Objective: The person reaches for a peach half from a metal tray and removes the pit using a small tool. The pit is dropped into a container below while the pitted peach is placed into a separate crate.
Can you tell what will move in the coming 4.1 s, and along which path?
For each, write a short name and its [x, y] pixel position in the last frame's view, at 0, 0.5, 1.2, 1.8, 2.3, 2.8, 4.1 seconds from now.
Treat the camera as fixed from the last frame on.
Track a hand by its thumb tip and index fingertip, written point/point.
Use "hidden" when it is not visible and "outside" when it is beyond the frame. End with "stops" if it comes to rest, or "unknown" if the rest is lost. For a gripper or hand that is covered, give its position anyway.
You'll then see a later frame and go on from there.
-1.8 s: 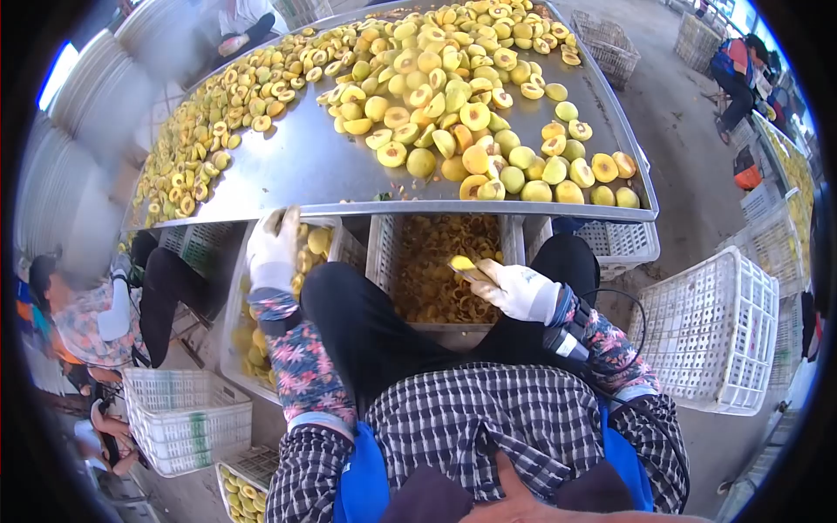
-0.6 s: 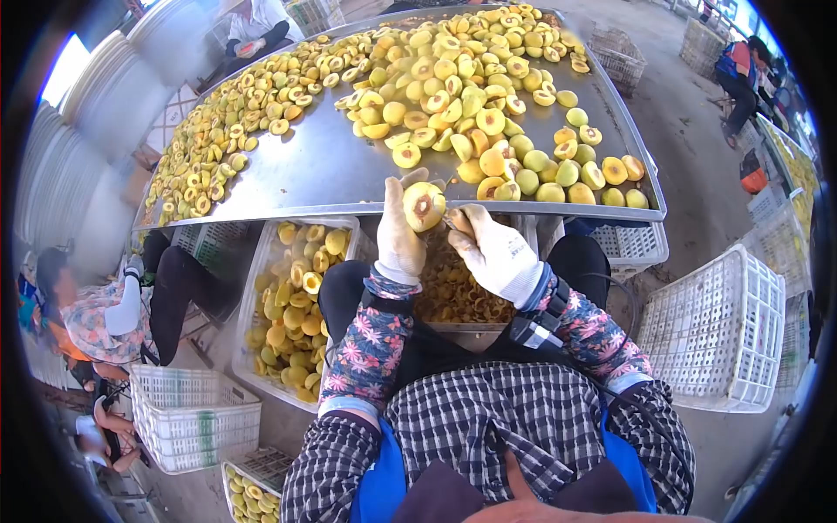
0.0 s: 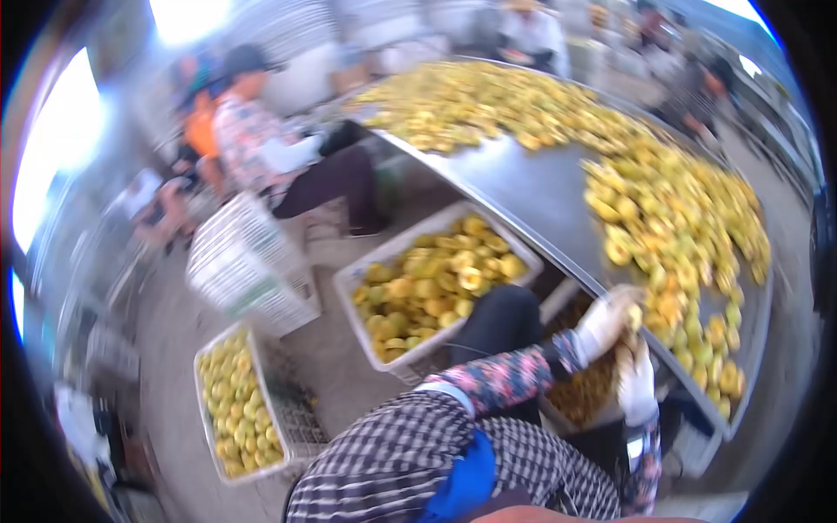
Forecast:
small pitting tool: [630, 345] [625, 351] [623, 354] [622, 365] [617, 381] [610, 378] [614, 339]
yellow peach half: [633, 318] [628, 321] [646, 339] [648, 353] hidden hidden hidden
yellow-orange peach half: [669, 305] [669, 305] [669, 305] [669, 305] [669, 305] [676, 305] [611, 322]
left hand: [630, 309]/[641, 300] [639, 310]/[639, 312] [644, 308]/[641, 328] [646, 326]/[635, 342] [548, 246]/[547, 226] [676, 319]/[676, 291] [619, 276]/[628, 304]
right hand: [624, 350]/[621, 339] [620, 355]/[619, 351] [630, 357]/[611, 372] [625, 369]/[613, 384] [613, 395]/[620, 379] [604, 394]/[614, 373] [609, 357]/[621, 347]

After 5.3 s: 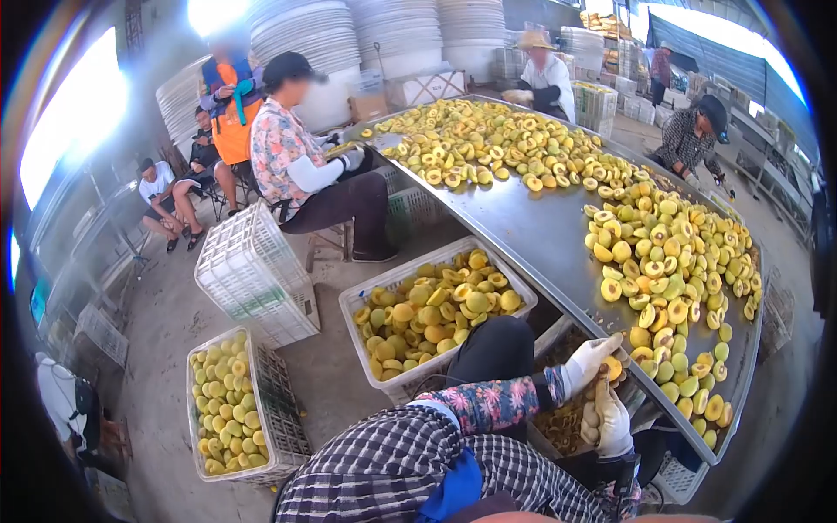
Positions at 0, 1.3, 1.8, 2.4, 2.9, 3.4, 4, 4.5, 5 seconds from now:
small pitting tool: [602, 387] [605, 403] [613, 357] [617, 402] [643, 408] [628, 407] [609, 366] [602, 377] [604, 387]
yellow-orange peach half: [611, 367] [529, 294] [609, 357] hidden hidden hidden hidden hidden hidden
yellow peach half: [642, 356] [642, 356] [642, 356] [642, 356] [648, 349] [630, 317] [613, 347] [609, 358] [615, 370]
left hand: [619, 335]/[621, 357] [529, 257]/[533, 277] [605, 328]/[615, 335] [516, 280]/[516, 263] [641, 357]/[646, 349] [639, 319]/[647, 314] [602, 316]/[618, 331] [601, 332]/[612, 343] [621, 334]/[617, 361]
right hand: [607, 384]/[594, 393] [600, 415]/[604, 410] [602, 368]/[612, 357] [611, 415]/[624, 395] [634, 407]/[638, 401] [621, 409]/[626, 397] [599, 381]/[612, 373] [594, 392]/[597, 390] [608, 386]/[591, 402]

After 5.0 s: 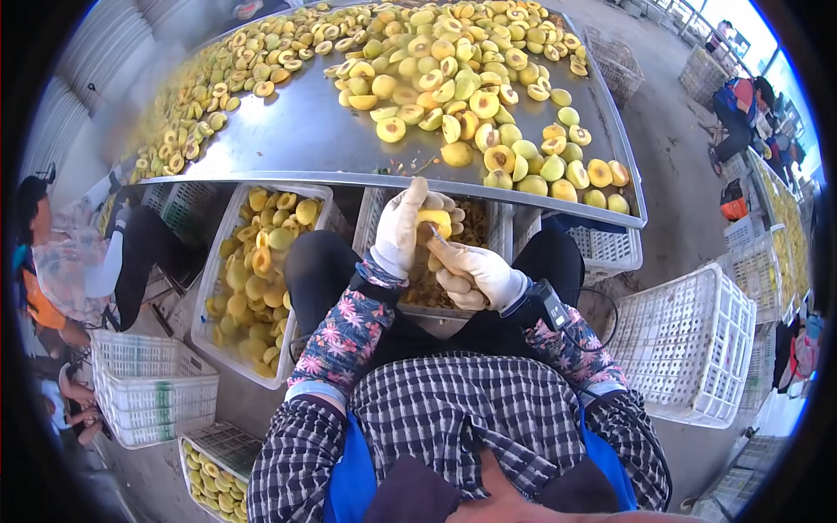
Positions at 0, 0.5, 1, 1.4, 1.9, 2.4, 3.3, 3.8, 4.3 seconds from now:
small pitting tool: [439, 245] [439, 258] [466, 261] [463, 264] [460, 248] [426, 208] [438, 233] [455, 232] [502, 233]
yellow peach half: [456, 153] [456, 153] [456, 153] [436, 151] [401, 149] [408, 198] [422, 215] [443, 201] hidden
left hand: [412, 179]/[433, 207] [428, 192]/[436, 221] [308, 179]/[300, 174] [473, 167]/[467, 147] [379, 129]/[408, 133] [371, 172]/[413, 172] [408, 175]/[434, 193] [423, 170]/[439, 174] [272, 222]/[255, 209]
right hand: [443, 241]/[437, 269] [446, 254]/[438, 284] [470, 282]/[468, 259] [471, 281]/[463, 260] [465, 273]/[456, 244] [428, 229]/[439, 204] [441, 242]/[438, 249] [450, 222]/[443, 245] [504, 230]/[499, 234]

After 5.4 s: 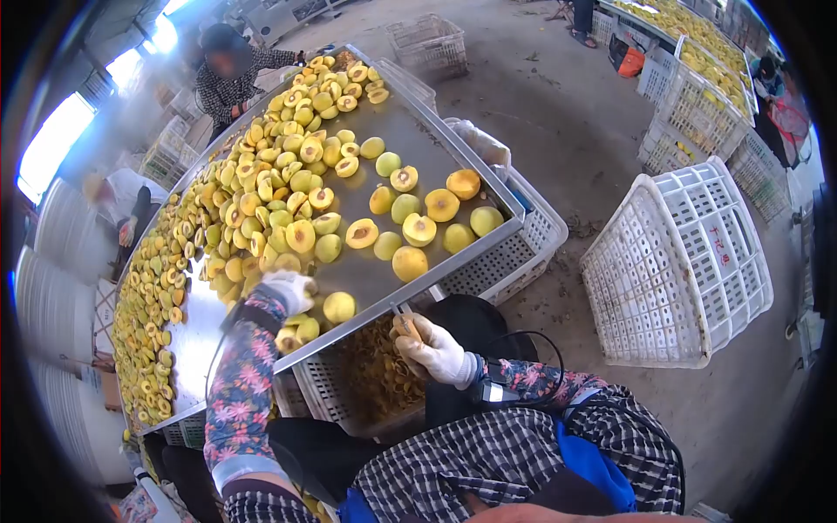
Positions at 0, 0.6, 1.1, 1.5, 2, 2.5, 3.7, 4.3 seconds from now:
small pitting tool: [405, 324] [414, 310] [409, 302] [405, 306] [396, 319] [332, 371] [330, 406] [337, 397]
orange peach half: hidden hidden hidden hidden [321, 271] [322, 399] [308, 404] [314, 399]
handful of peach halves: [390, 220] [401, 193] [305, 284] hidden hidden hidden hidden hidden
left hand: [316, 299]/[315, 287] [412, 206]/[416, 189] [328, 293]/[335, 281] [324, 192]/[313, 184] [334, 286]/[318, 258] [338, 412]/[297, 374] [276, 397]/[303, 387] [289, 394]/[311, 379]
right hand: [402, 339]/[395, 333] [410, 322]/[401, 323] [412, 316]/[401, 320] [405, 322]/[397, 325] [394, 334]/[388, 330] [327, 387]/[320, 364] [345, 424]/[338, 405] [342, 418]/[347, 407]

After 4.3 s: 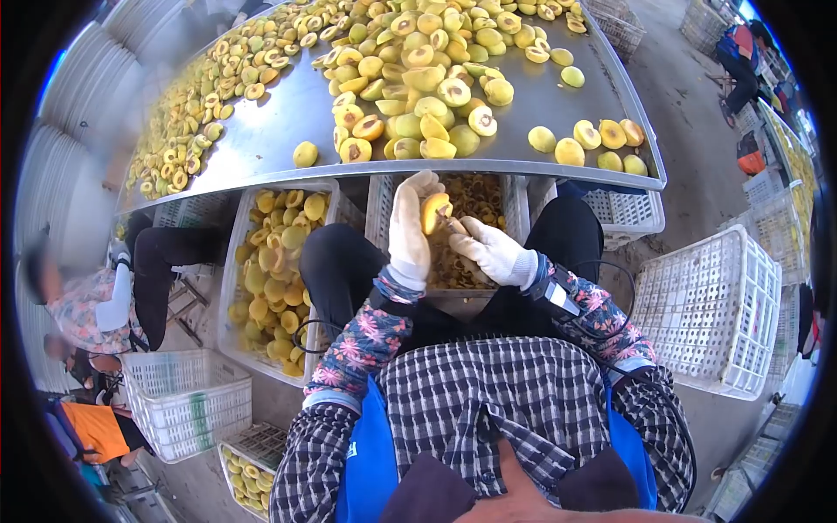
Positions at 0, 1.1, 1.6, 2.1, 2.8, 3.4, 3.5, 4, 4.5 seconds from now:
small pitting tool: [454, 225] [424, 261] [480, 238] [463, 239] [470, 165] [458, 186] [456, 187] [452, 208] [450, 204]
orange peach half: [435, 212] [411, 235] [258, 257] hidden hidden hidden hidden hidden hidden
large yellow peach half: [356, 150] [356, 150] [356, 150] [350, 142] [401, 132] [431, 174] [432, 173] [437, 185] [442, 178]
left hand: [416, 190]/[443, 191] [385, 177]/[408, 217] [243, 231]/[249, 231] [366, 151]/[349, 135] [392, 140]/[384, 116] [396, 146]/[425, 146] [395, 146]/[426, 148] [407, 157]/[437, 161] [417, 155]/[440, 157]
right hand: [448, 248]/[450, 242] [435, 250]/[424, 280] [484, 249]/[479, 236] [472, 254]/[453, 226] [468, 196]/[469, 167] [461, 208]/[471, 184] [458, 212]/[469, 192] [457, 228]/[461, 218] [453, 223]/[455, 229]

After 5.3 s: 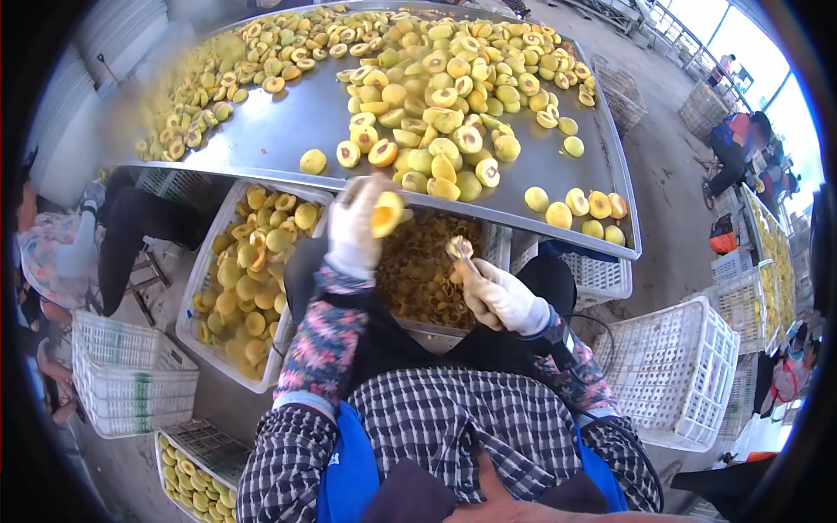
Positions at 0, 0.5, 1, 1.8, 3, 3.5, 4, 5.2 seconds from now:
small pitting tool: [464, 263] [461, 284] [470, 273] [468, 232] [463, 244] [453, 254] [446, 256] [465, 282]
reddish orange peach half: [383, 153] [383, 153] [386, 146] [449, 220] [447, 228] [443, 234] [444, 235] hidden
left hand: [378, 187]/[385, 184] [360, 156]/[360, 141] [400, 154]/[395, 138] [421, 184]/[460, 199] [416, 190]/[446, 197] [425, 188]/[453, 220] [428, 186]/[448, 212] [270, 189]/[256, 174]
right hand: [471, 277]/[459, 283] [463, 299]/[460, 271] [467, 293]/[470, 271] [464, 261]/[465, 240] [458, 266]/[460, 259] [450, 263]/[443, 271] [455, 258]/[441, 282] [468, 299]/[471, 276]

